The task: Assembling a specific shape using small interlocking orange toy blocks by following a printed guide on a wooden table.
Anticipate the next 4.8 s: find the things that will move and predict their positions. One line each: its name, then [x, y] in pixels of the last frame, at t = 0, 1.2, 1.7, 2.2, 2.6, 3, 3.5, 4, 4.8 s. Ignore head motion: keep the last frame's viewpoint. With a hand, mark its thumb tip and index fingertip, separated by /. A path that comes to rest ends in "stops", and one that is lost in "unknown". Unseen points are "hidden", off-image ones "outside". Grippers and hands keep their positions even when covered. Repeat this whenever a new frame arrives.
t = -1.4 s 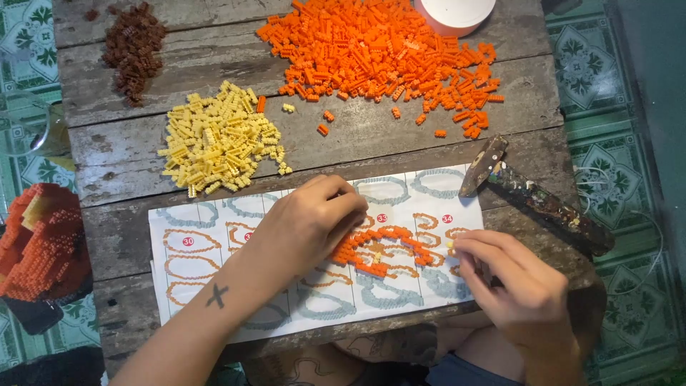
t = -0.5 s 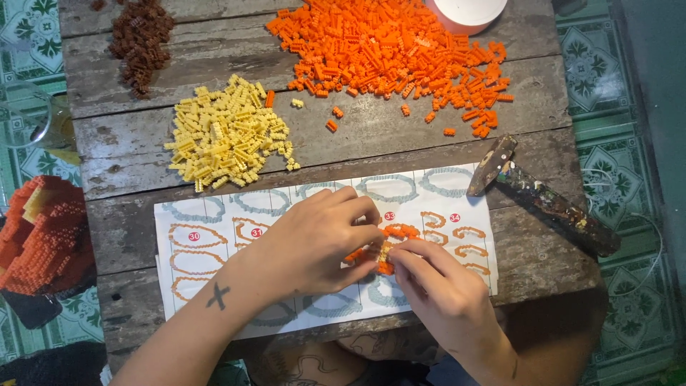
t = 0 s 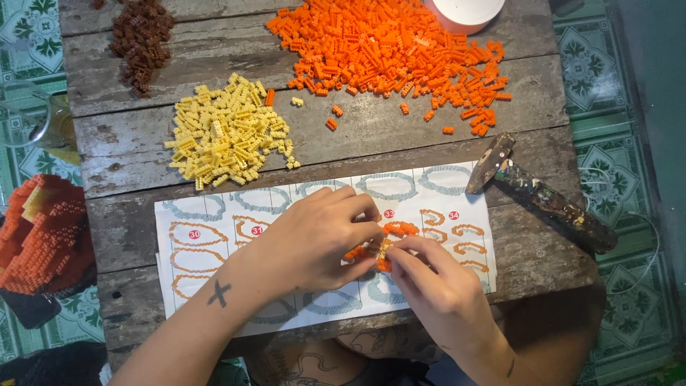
orange and yellow block assembly: [386, 242] [396, 245] [401, 242] [399, 243] [404, 243] [397, 244] [394, 245] [392, 248] [397, 251]
small yellow block: [386, 247] hidden [419, 252] [448, 251] [462, 248] [402, 253] [398, 250] stops
left hand: [371, 257]/[367, 245] [385, 244]/[388, 233] [381, 253]/[378, 247] [385, 257]/[375, 253] [382, 259]/[372, 253] [381, 259]/[374, 255] [381, 261]/[371, 257] [380, 257]/[377, 252] [244, 148]/[246, 141]
right hand: [397, 268]/[392, 251] [420, 253]/[420, 232] [431, 274]/[433, 260] [451, 269]/[454, 254] [470, 270]/[476, 254] [410, 273]/[413, 260] [407, 271]/[406, 254] [410, 272]/[405, 256] [471, 265]/[472, 246]

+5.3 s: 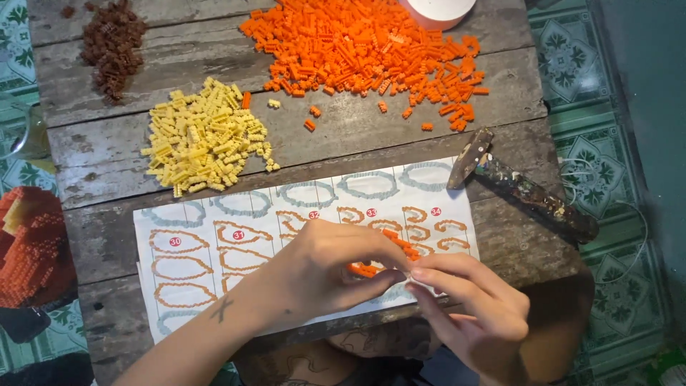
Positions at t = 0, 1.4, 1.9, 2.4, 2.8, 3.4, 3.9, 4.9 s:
orange and yellow block assembly: [382, 253] [384, 239] [384, 241] [387, 240] [393, 245] [396, 240] [399, 240] [401, 244]
long yellow block: [408, 274] [395, 251] [396, 252] [397, 253] [387, 251] hidden hidden hidden
left hand: [387, 282]/[401, 273] [381, 261]/[372, 255] [380, 263]/[373, 256] [382, 261]/[373, 254] [393, 273]/[391, 257] [389, 270]/[390, 259] [392, 267]/[387, 259] [387, 261]/[384, 257]
right hand: [408, 289]/[416, 272] [405, 274]/[401, 258] [406, 277]/[401, 259] [409, 279]/[407, 261] [410, 274]/[412, 256] stops

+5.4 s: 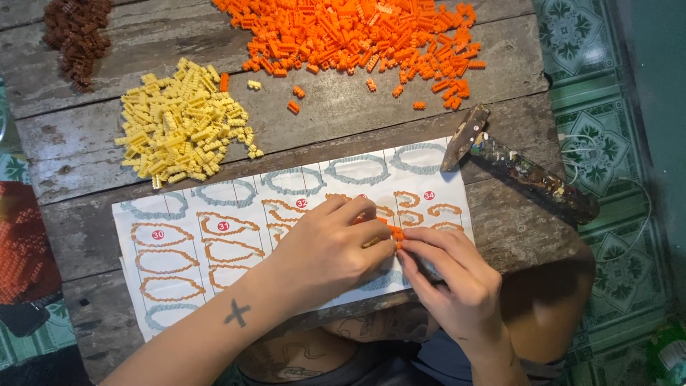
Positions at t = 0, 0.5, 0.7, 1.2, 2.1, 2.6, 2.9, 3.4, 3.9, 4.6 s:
orange and yellow block assembly: [391, 233] [393, 234] [395, 235] [394, 234] [394, 222] [396, 214] [382, 210] [372, 257] [373, 262] [388, 257]
left hand: [386, 259]/[382, 248] [382, 255]/[384, 247] [384, 256]/[384, 247] [386, 257]/[381, 250] [317, 185]/[336, 171] [321, 182]/[339, 169] [337, 206]/[349, 188] [330, 209]/[334, 209] [316, 198]/[318, 197] [324, 249]/[327, 243]
right hand: [404, 259]/[406, 245] [404, 262]/[404, 247] [406, 262]/[406, 248] [405, 263]/[402, 246] [449, 255]/[461, 240] [460, 245]/[468, 231] [430, 251]/[435, 228] [416, 291]/[407, 261] [431, 290]/[424, 269] [434, 281]/[426, 243]

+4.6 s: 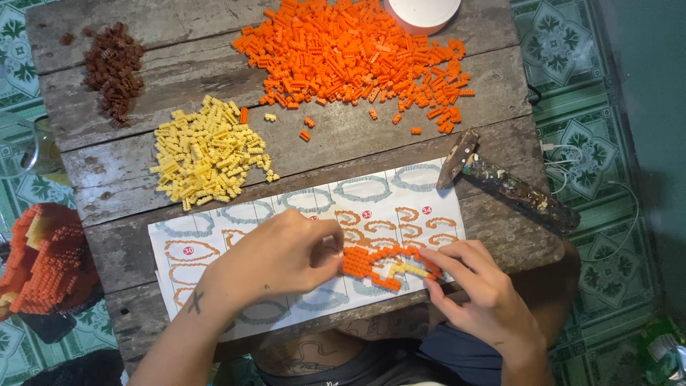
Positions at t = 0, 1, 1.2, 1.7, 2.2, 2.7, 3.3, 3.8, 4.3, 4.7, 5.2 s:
orange and yellow block assembly: [388, 266] [387, 263] [388, 259] [376, 281] [373, 287] [380, 247] [346, 236] [345, 238] [345, 234] [345, 235] [345, 240]
small orange block: [397, 119] [397, 119] [397, 119] [397, 119] [397, 119] [378, 151] [355, 190] [351, 195] [352, 195] [350, 196] [346, 196]
left hand: [332, 260]/[334, 254] [348, 265]/[342, 249] [352, 263]/[346, 239] [335, 292]/[331, 267] [335, 281]/[344, 265] [350, 239]/[361, 226] [333, 207]/[339, 192] [340, 208]/[342, 193] [341, 211]/[341, 195] [342, 212]/[341, 195] [342, 215]/[344, 200]
right hand: [430, 286]/[422, 253] [429, 290]/[423, 259] [429, 289]/[423, 255] [414, 293]/[411, 255] [382, 263]/[374, 233] [401, 125]/[402, 123] [365, 191]/[357, 179] [363, 201]/[359, 187] [365, 200]/[360, 185] [362, 201]/[360, 187] [354, 203]/[355, 189]

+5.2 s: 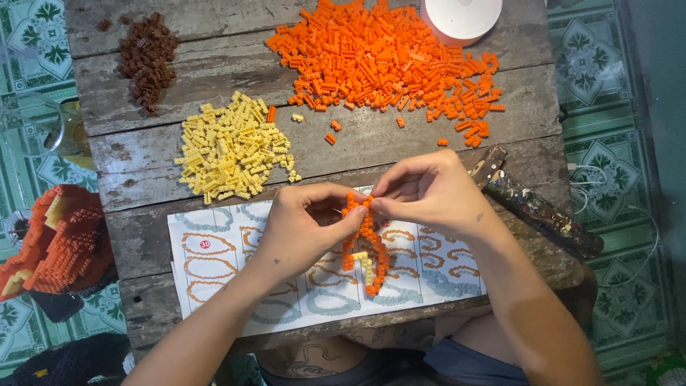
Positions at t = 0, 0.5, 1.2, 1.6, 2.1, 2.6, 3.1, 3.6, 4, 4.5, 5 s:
orange and yellow block assembly: [363, 244] [365, 241] [358, 238] [359, 241] [362, 246] [363, 250] [359, 287] [346, 308] [342, 296] [355, 302] [349, 289]
small orange block: [400, 122] [395, 128] [368, 192] [368, 196] [371, 200] [369, 203] hidden hidden hidden hidden hidden
left hand: [363, 219]/[365, 205] [368, 216]/[369, 205] [361, 207]/[355, 199] [365, 214]/[358, 205] [371, 218]/[362, 209] [370, 220]/[362, 212] [349, 258]/[348, 237] [319, 278]/[302, 267] [331, 246]/[322, 238] [339, 256]/[325, 254] [341, 282]/[341, 234]
right hand: [375, 208]/[377, 194] [401, 133]/[398, 130] [378, 200]/[370, 184] [376, 205]/[371, 189] [378, 211]/[374, 194] [378, 213]/[372, 196] [368, 229]/[359, 212] [352, 211]/[352, 204] [357, 221]/[349, 207] [381, 112]/[389, 98] [412, 187]/[410, 175]

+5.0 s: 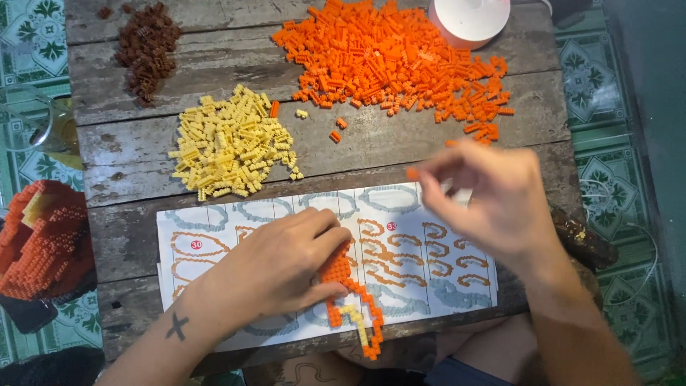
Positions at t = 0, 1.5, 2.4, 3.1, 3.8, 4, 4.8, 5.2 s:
orange and yellow block assembly: [352, 298] [356, 305] [352, 313] [350, 295] [354, 320] [357, 319] [368, 320] [372, 319]
small orange block: [413, 174] [392, 256] [383, 261] hidden hidden hidden hidden hidden
left hand: [342, 291]/[344, 238] [367, 280]/[373, 271] [365, 292]/[372, 285] [351, 251]/[348, 244] [366, 261]/[356, 264] [370, 268]/[361, 268] [367, 288]/[376, 269] [369, 288]/[376, 269]
right hand: [423, 187]/[421, 173] [402, 269]/[400, 248] [390, 278]/[389, 253] [441, 141]/[436, 124] [416, 210]/[410, 198] [423, 258]/[419, 247] [410, 273]/[411, 262] [400, 271]/[403, 265]

